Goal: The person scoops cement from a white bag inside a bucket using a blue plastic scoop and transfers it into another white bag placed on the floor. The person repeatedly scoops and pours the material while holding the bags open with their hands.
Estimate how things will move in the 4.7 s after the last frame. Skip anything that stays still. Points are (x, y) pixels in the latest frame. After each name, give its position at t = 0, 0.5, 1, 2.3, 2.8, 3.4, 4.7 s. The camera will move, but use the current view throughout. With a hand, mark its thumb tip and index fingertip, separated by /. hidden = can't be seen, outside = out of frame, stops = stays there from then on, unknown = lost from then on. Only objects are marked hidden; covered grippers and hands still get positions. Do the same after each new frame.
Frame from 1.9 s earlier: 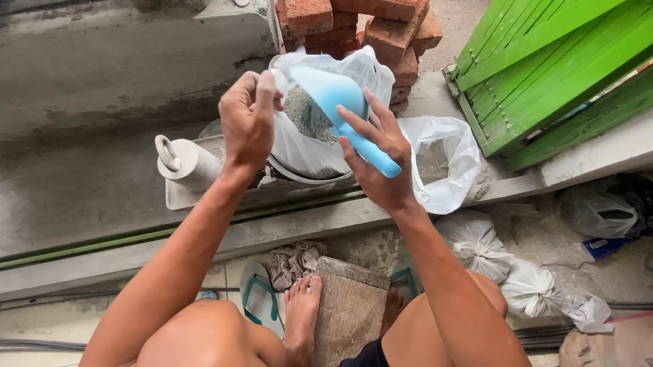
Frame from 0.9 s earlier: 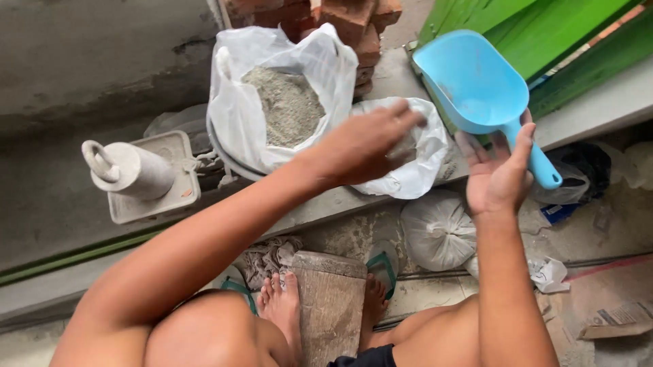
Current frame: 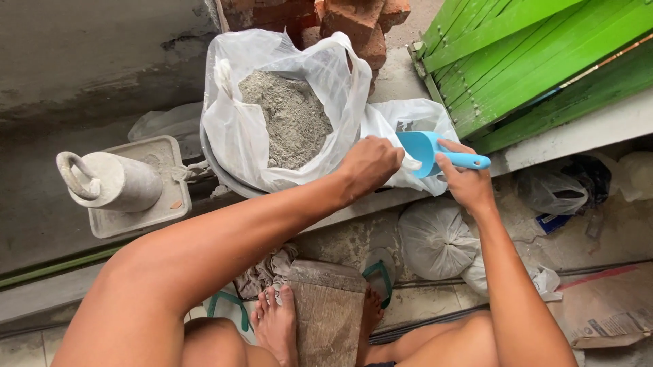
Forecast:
blue plastic scoop: (431, 154) (432, 155) (438, 161) (453, 150) (432, 163) (392, 158) (400, 145)
small white plastic bag of cement: (406, 138) (409, 140) (404, 143) (400, 146) (405, 150) stops
left hand: (387, 157)/(386, 159) (396, 159)/(388, 157) (390, 182)/(384, 188) (379, 99)/(388, 94) (363, 134)/(358, 141) (397, 142)/(401, 127) (385, 129)/(392, 104)
right hand: (439, 155)/(441, 140) (440, 150)/(441, 138) (464, 158)/(466, 144) (464, 154)/(474, 139) (437, 176)/(436, 155) (395, 163)/(394, 150) (414, 143)/(405, 143)

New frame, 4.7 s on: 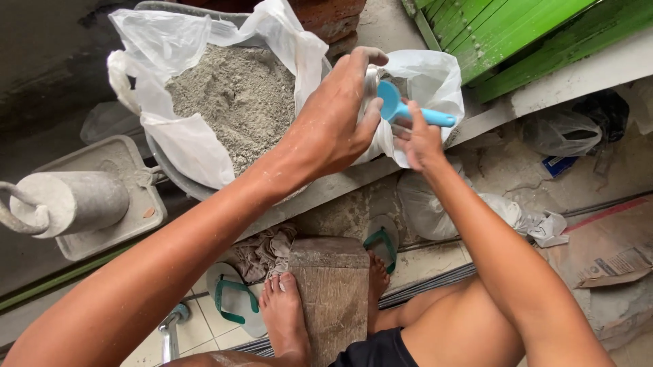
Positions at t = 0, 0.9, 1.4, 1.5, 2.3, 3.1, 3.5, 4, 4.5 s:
blue plastic scoop: (396, 105) (536, 59) (422, 76) (389, 84) (292, 141) (292, 149) (312, 182) (291, 156) (321, 147)
large white plastic bag of cement: (219, 97) (219, 97) (252, 108) (245, 135) (224, 164) (191, 97) (212, 81) (239, 163) (267, 152)
left hand: (378, 101)/(383, 67) (316, 119)/(319, 102) (160, 99)/(136, 102) (149, 94)/(156, 144) (99, 28)/(161, 86) outside (337, 47)/(329, 35) (346, 89)/(320, 57) (325, 51)/(331, 51)
right hand: (412, 101)/(401, 101) (619, 98)/(590, 69) (553, 126)/(490, 62) (507, 123)/(449, 63) (322, 144)/(305, 103) (278, 178)/(267, 122) (283, 193)/(255, 172) (302, 189)/(267, 186) (341, 182)/(308, 174)

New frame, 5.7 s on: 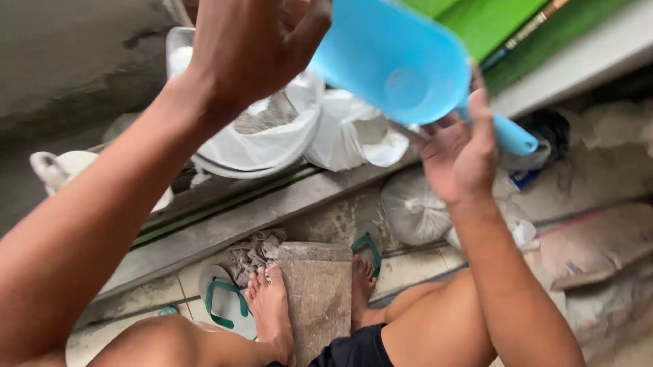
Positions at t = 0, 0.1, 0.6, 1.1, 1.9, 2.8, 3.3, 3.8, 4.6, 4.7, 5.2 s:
blue plastic scoop: (408, 66) (463, 68) (403, 126) (392, 112) (361, 109) (390, 108) (433, 90) (383, 58) (316, 102) (303, 111) (297, 118)
large white plastic bag of cement: (260, 122) (260, 122) (260, 122) (260, 122) (260, 122) (260, 122) (260, 122) (254, 118) (226, 128) (226, 128) (223, 119)
small white plastic bag of cement: (359, 133) (359, 133) (371, 117) (367, 100) (377, 95) (372, 109) (384, 119) stops
left hand: (327, 19)/(324, 20) (358, 79)/(363, 66) (341, 126)/(343, 125) (342, 127)/(342, 128) (338, 140)/(341, 138) (339, 138)/(340, 137) (350, 141)/(348, 130) (244, 109)/(248, 93) (169, 62)/(211, 11) (169, 49)/(186, 12) (173, 91)/(154, 79)
right hand: (478, 98)/(471, 64) (530, 102)/(519, 69) (408, 138)/(409, 116) (385, 116)/(398, 103) (361, 103)/(366, 93) (418, 103)/(410, 101) (483, 102)/(464, 100) (445, 77)/(422, 83) (366, 108)/(349, 93) (355, 113)/(340, 98) (340, 122)/(329, 102)

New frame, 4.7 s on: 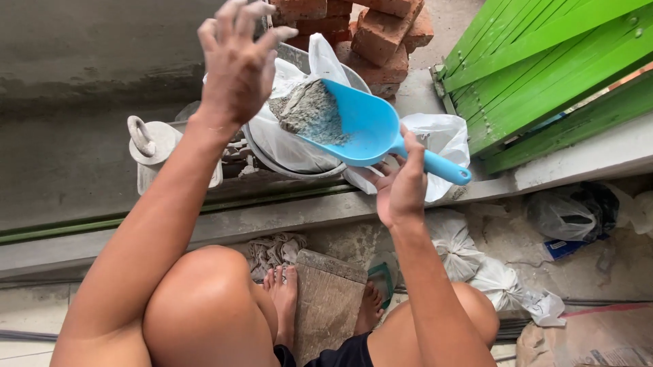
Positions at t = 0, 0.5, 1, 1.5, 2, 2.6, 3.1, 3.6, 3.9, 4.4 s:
blue plastic scoop: (362, 126) (355, 131) (366, 121) (346, 110) (348, 109) (334, 97) (357, 44) (325, 6) (302, 16) (316, 18)
large white plastic bag of cement: (291, 127) (288, 120) (305, 119) (302, 117) (296, 114) (294, 117) (304, 115) (301, 112) (295, 108) (297, 107)
left hand: (265, 54)/(288, 27) (253, 88)/(240, 75) (287, 60)/(273, 72) (294, 46)/(293, 61) (282, 72)/(241, 25) (247, 79)/(258, 70) (271, 69)/(255, 63) (269, 55)/(266, 72) (259, 49)/(263, 70) (253, 53)/(253, 58)
right hand: (410, 136)/(396, 122) (393, 142)/(386, 124) (393, 134)/(401, 111) (359, 122)/(368, 98) (363, 122)/(367, 98) (333, 135)/(327, 115) (395, 65)/(417, 38) (373, 11)/outside (349, 13)/outside (374, 12)/outside

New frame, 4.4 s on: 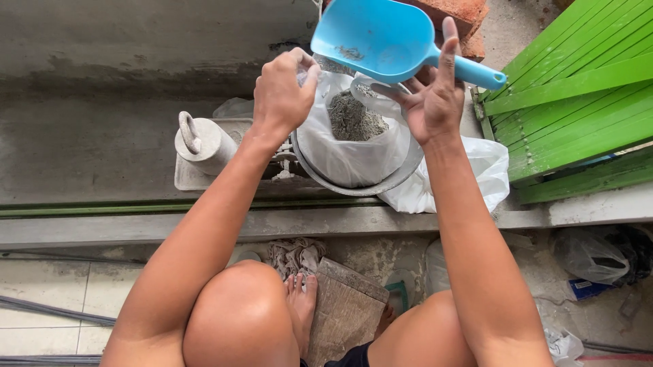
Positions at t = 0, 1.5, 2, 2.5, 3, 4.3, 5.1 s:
blue plastic scoop: (388, 41) (540, 87) (589, 153) (497, 195) (481, 178) (445, 173) (439, 175)
small white plastic bag of cement: (469, 175) (469, 175) (469, 175) (456, 169) (461, 164) (467, 166) (464, 162)
left hand: (316, 67)/(315, 72) (370, 92)/(368, 53) (448, 199)/(456, 176) (435, 205)/(443, 196) (426, 196)/(421, 187) (417, 198)/(416, 199) (414, 200)/(416, 202)
right hand: (456, 45)/(455, 24) (622, 125)/(594, 106) outside/(648, 168) (503, 200)/(520, 185) (466, 186)/(473, 170) (454, 171)/(460, 166) (448, 170)/(454, 167)

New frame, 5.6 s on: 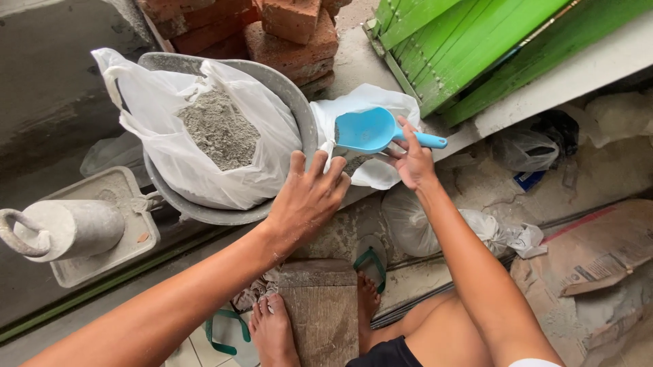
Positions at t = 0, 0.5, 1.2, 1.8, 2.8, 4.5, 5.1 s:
blue plastic scoop: (375, 131) (425, 120) (315, 105) (297, 123) (206, 151) hidden (279, 154)
large white plastic bag of cement: (209, 131) (209, 131) (223, 155) (212, 169) (218, 154) hidden (222, 181)
small white plastic bag of cement: (362, 138) (359, 171) stops
left hand: (330, 186)/(335, 179) (339, 188)/(344, 184) (150, 114)/(140, 128) (106, 96)/(124, 135) (159, 101)/(110, 57) unknown
right hand: (407, 125)/(401, 118) (491, 123)/(465, 111) (410, 123)/(384, 76) (354, 140)/(358, 90) (230, 174)/(204, 117) unknown

